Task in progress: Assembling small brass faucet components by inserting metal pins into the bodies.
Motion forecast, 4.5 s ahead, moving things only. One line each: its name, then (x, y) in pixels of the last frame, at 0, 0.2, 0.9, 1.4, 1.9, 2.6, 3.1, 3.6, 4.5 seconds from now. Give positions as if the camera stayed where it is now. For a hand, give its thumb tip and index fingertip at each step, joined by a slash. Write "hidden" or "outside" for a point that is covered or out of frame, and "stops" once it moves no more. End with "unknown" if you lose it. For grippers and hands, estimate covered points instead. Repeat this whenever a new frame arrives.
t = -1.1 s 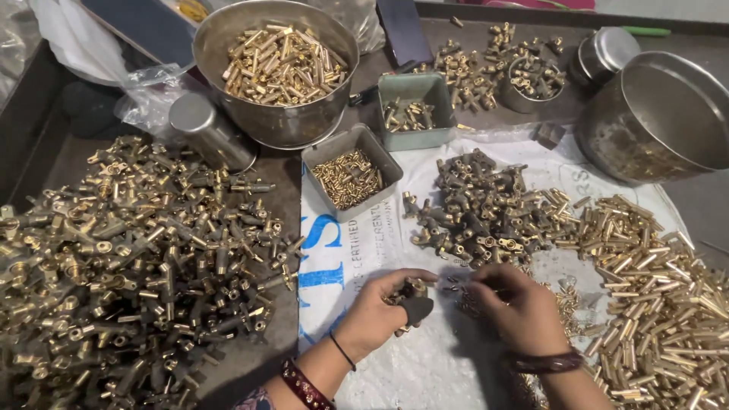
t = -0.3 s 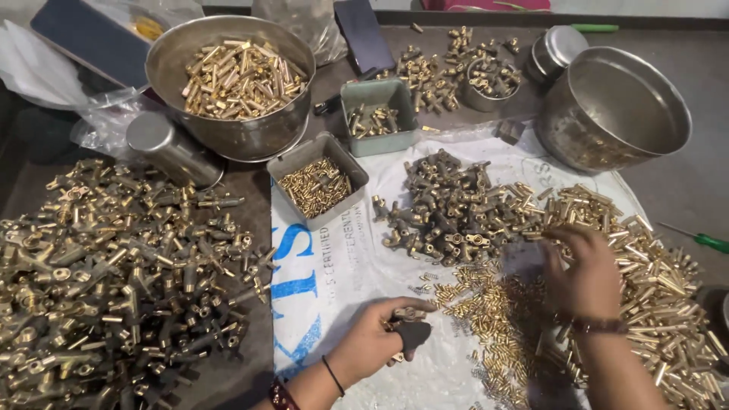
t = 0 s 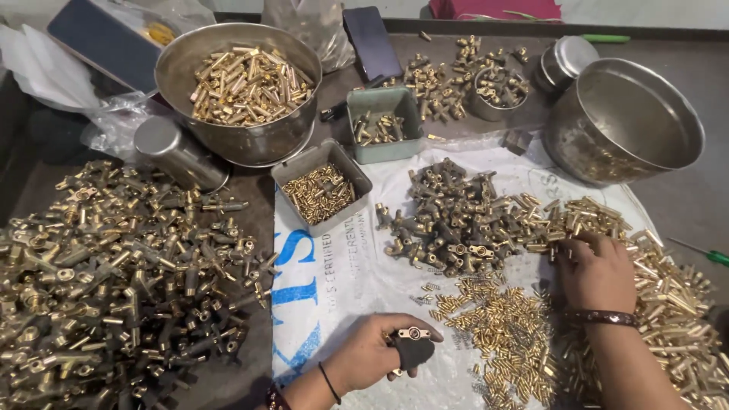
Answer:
handful of brass faucet bodies: (410, 337) (411, 338) (412, 340) (416, 343) (401, 364) (389, 340) (386, 353) hidden hidden
left hand: (427, 351)/(439, 340) (426, 351)/(439, 341) (425, 352)/(438, 344) (431, 359)/(435, 343) (419, 335)/(426, 351) (391, 295)/(408, 326) (403, 311)/(413, 323) (239, 256)/(240, 231) (377, 407)/(370, 391)
right hand: (560, 255)/(566, 240) (558, 247)/(561, 227) (565, 237)/(569, 231) (453, 334)/(446, 318) (446, 340)/(447, 308) (435, 332)/(435, 316) (415, 341)/(418, 324) (471, 339)/(473, 327) (475, 342)/(477, 331)

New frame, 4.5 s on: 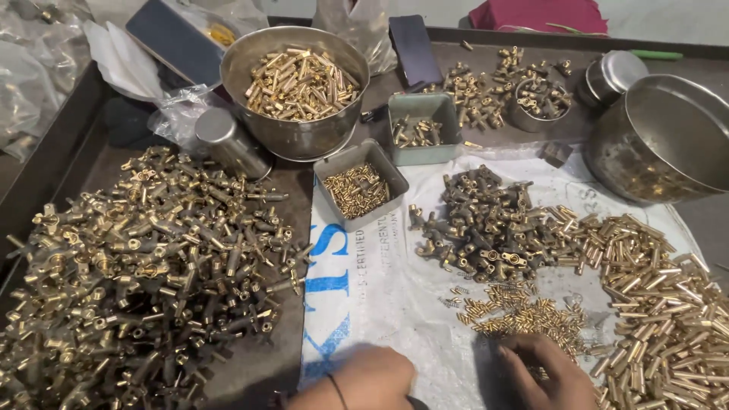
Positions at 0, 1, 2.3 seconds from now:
single brass faucet body: hidden (519, 255) (471, 354)
left hand: (405, 404)/(398, 389) (446, 363)/(469, 349) (474, 374)/(487, 361)
right hand: (507, 353)/(510, 342) (520, 263)/(529, 251) (498, 360)/(494, 343)

